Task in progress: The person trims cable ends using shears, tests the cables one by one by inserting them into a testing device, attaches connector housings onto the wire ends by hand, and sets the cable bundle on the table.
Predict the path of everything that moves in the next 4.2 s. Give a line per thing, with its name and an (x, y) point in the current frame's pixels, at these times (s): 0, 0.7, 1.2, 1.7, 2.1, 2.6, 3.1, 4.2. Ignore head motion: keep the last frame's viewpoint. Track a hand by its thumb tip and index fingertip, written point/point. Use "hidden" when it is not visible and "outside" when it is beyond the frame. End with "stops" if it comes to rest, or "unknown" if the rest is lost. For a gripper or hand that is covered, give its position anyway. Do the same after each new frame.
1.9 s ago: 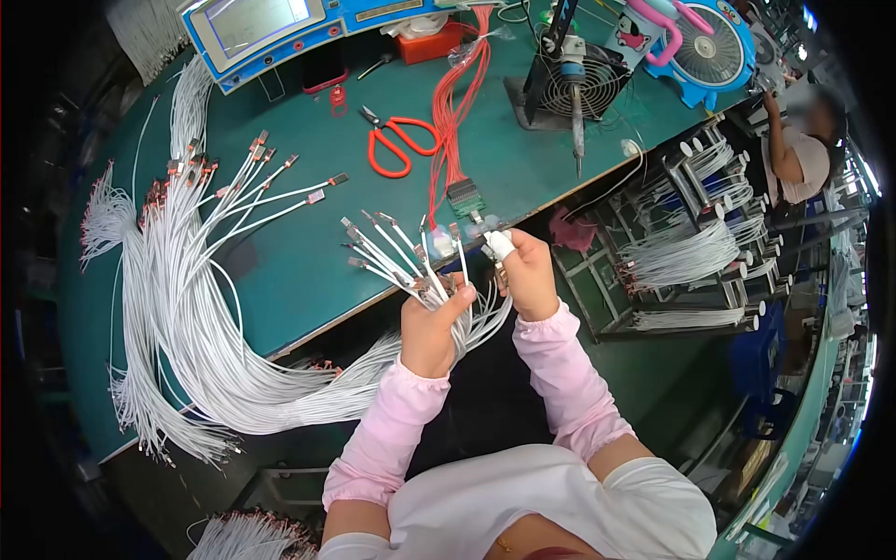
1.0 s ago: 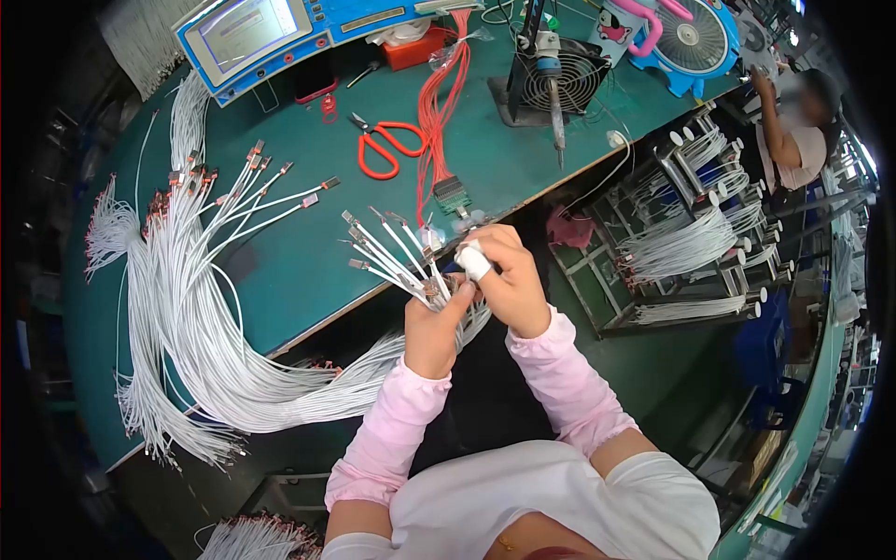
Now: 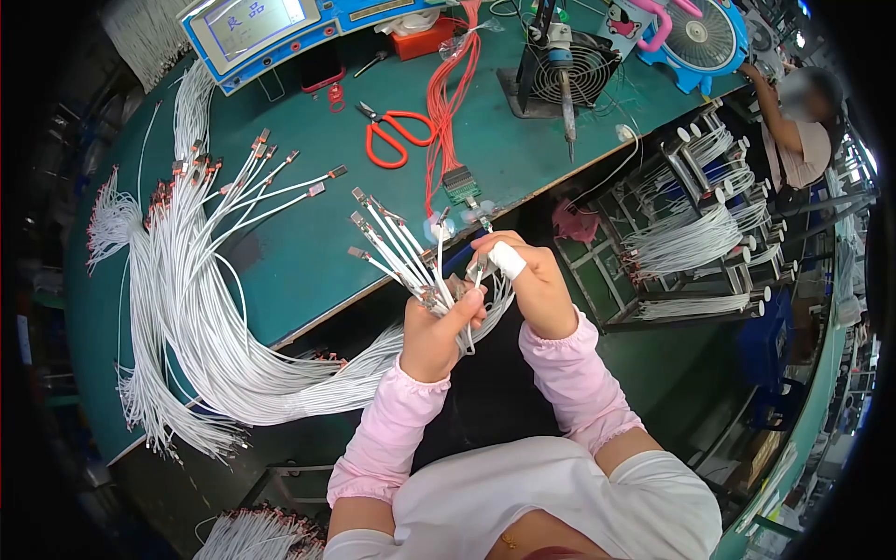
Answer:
red-handled shears: (393, 133) (380, 135) (465, 244) (486, 316) (491, 317) (488, 314) (418, 185) (346, 144)
bundle of white cables: (431, 291) (396, 298) (394, 295) (390, 297) (393, 297) (392, 297) (401, 295) (413, 281)
left hand: (475, 296)/(478, 290) (430, 294)/(428, 283) (430, 292)/(421, 269) (427, 290)/(423, 266) (430, 291)/(423, 266) (434, 292)/(426, 264) (444, 291)/(433, 269) (457, 283)/(451, 265)
right hand: (498, 254)/(479, 265) (388, 132)/(390, 109) (450, 275)/(422, 207) (463, 301)/(463, 326) (468, 302)/(468, 328) (465, 301)/(464, 324) (394, 197)/(410, 150) (489, 229)/(487, 245)

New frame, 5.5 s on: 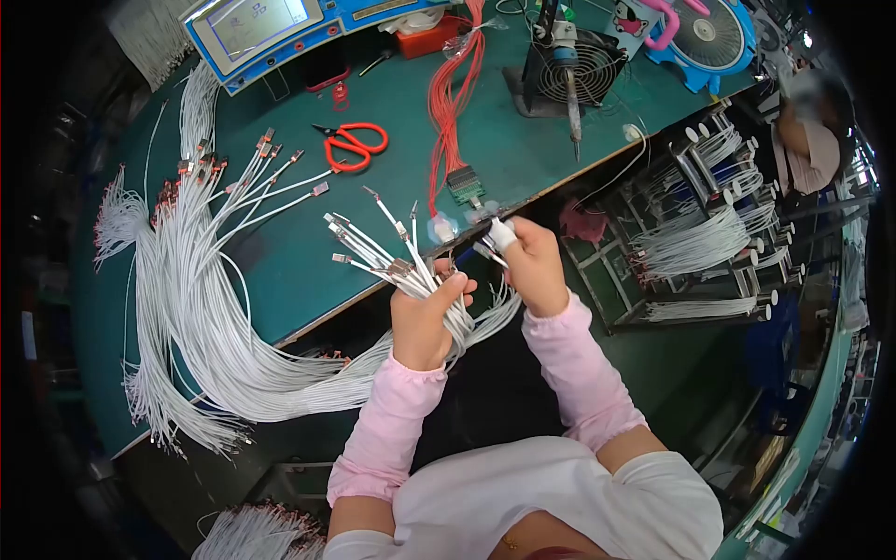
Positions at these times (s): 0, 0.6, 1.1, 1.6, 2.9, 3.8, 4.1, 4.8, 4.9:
bundle of white cables: (417, 280) (426, 279) (404, 277) (423, 284) (394, 293) (413, 283) (420, 280) (419, 280) (408, 278)
left hand: (458, 276)/(445, 264) (466, 277)/(455, 270) (435, 269)/(430, 268) (461, 293)/(455, 276) (423, 282)/(413, 263) (454, 285)/(445, 267) (457, 285)/(447, 264) (449, 277)/(441, 261) (445, 276)/(440, 260)
right hand: (498, 231)/(490, 242) (505, 220)/(501, 215) (545, 218)/(528, 215) (497, 232)/(486, 233) (518, 213)/(505, 212) (491, 224)/(486, 234) (491, 223)/(483, 227) (502, 214)/(490, 211) (503, 213)/(490, 212)

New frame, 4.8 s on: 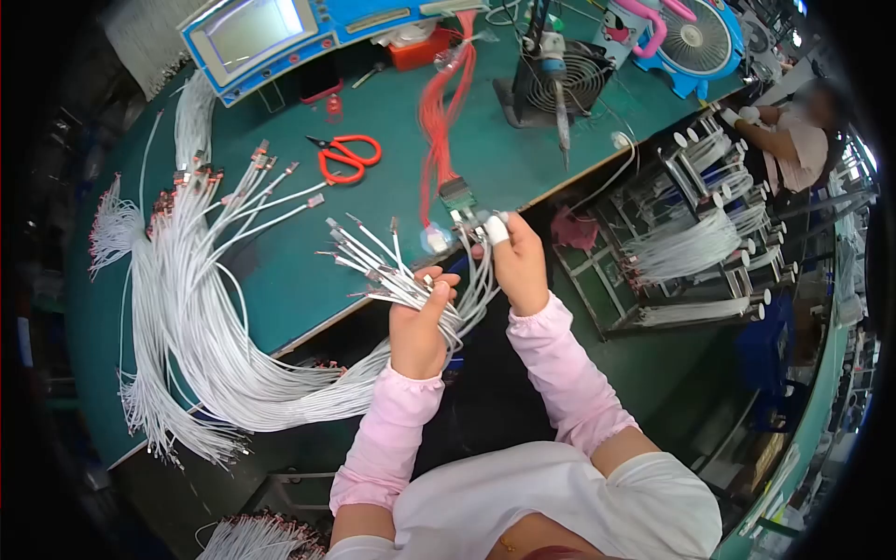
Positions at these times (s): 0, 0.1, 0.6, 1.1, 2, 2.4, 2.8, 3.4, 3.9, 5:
bundle of white cables: (413, 290) (403, 287) (409, 291) (412, 287) (417, 281) (396, 281) (394, 280) (397, 277) (414, 283) (422, 280)
left hand: (442, 286)/(435, 271) (439, 285)/(433, 270) (445, 294)/(443, 278) (441, 291)/(440, 267) (449, 288)/(439, 274) (426, 279)/(419, 268) (424, 280)/(416, 269) (429, 278)/(424, 271) (444, 288)/(444, 278) (449, 284)/(445, 269)
right hand: (493, 223)/(482, 221) (494, 222)/(482, 222) (495, 224)/(486, 226) (489, 242)/(487, 257) (492, 249)/(492, 233) (516, 230)/(502, 226) (488, 229)/(483, 244) (487, 240)/(482, 254) (495, 229)/(486, 225) (483, 236)/(480, 250)

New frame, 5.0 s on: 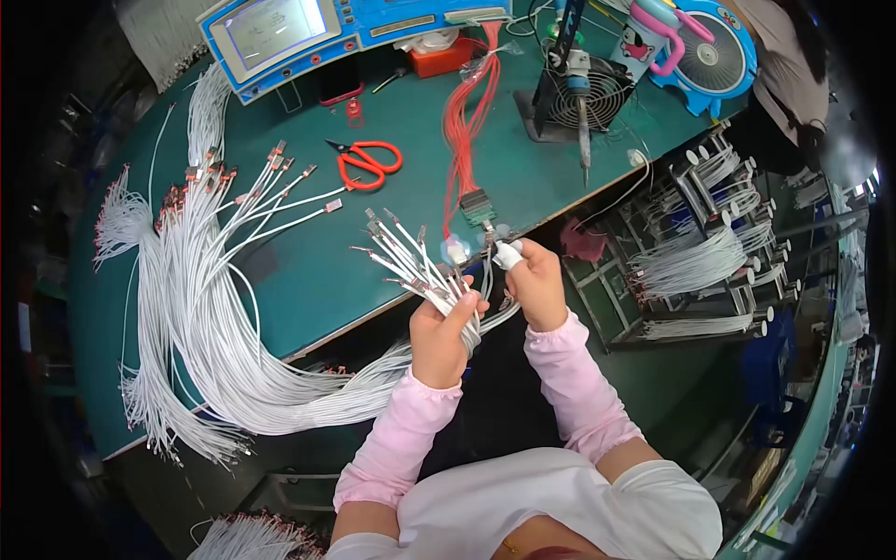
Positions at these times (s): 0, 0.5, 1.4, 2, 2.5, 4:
bundle of white cables: (441, 291) (436, 296) (441, 292) (444, 290) (438, 297) (458, 303)
left hand: (469, 296)/(464, 281) (475, 303)/(466, 294) (470, 296)/(465, 283) (476, 297)/(464, 278) (470, 298)/(468, 289) (485, 303)/(486, 296)
right hand: (502, 249)/(499, 263) (512, 256)/(511, 242) (504, 247)/(501, 267) (506, 245)/(499, 261) (516, 245)/(508, 251) (511, 249)/(507, 238)

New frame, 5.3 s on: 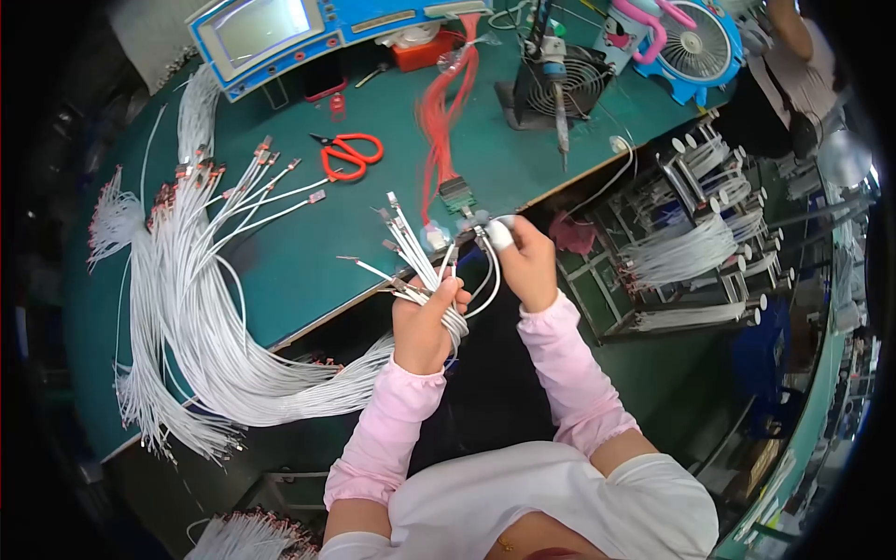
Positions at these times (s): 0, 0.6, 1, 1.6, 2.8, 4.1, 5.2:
bundle of white cables: (427, 287) (428, 287) (406, 288) (410, 273) (403, 290) (441, 294) (443, 293)
left hand: (451, 281)/(449, 271) (448, 280)/(451, 269) (417, 275)/(423, 262) (426, 265)/(434, 254) (410, 277)/(431, 268) (458, 288)/(463, 277) (467, 290)/(465, 274)
right hand: (493, 229)/(487, 225) (487, 261)/(488, 250) (490, 227)/(481, 235) (485, 236)/(484, 255) (494, 227)/(485, 232) (495, 227)/(490, 224) (477, 230)/(471, 244)

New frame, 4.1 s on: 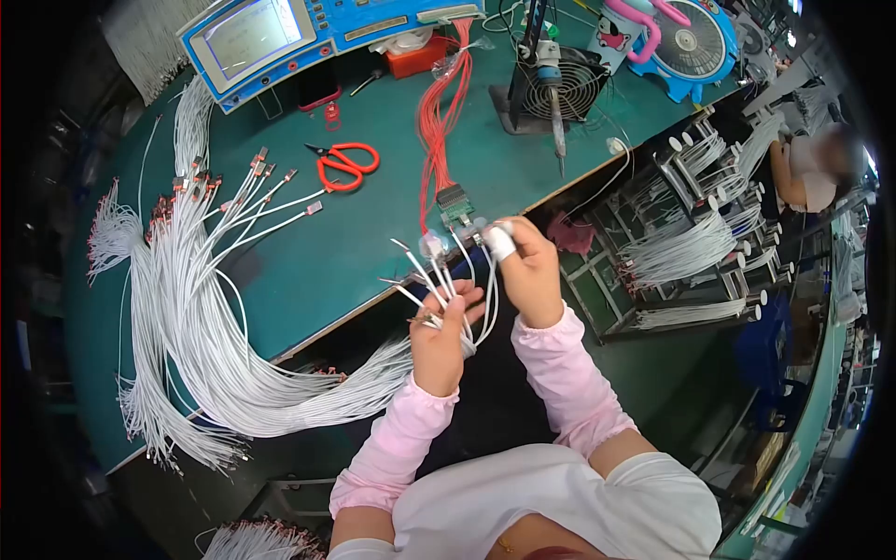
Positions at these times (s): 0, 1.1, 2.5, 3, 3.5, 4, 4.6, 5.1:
bundle of white cables: (441, 304) (443, 302) (439, 305) (449, 315) (430, 305) (439, 309) (436, 323) (412, 313)
left hand: (458, 297)/(463, 285) (467, 299)/(465, 283) (452, 296)/(463, 280) (471, 304)/(481, 292) (441, 289)/(461, 280) (453, 297)/(452, 302) (441, 305)/(456, 313) (414, 296)/(427, 304)
right hand: (494, 236)/(488, 233) (476, 239)/(470, 252) (484, 244)/(481, 261) (469, 262)/(465, 248) (482, 233)/(478, 244) (472, 236)/(464, 251) (470, 299)/(474, 287) (487, 227)/(482, 234)

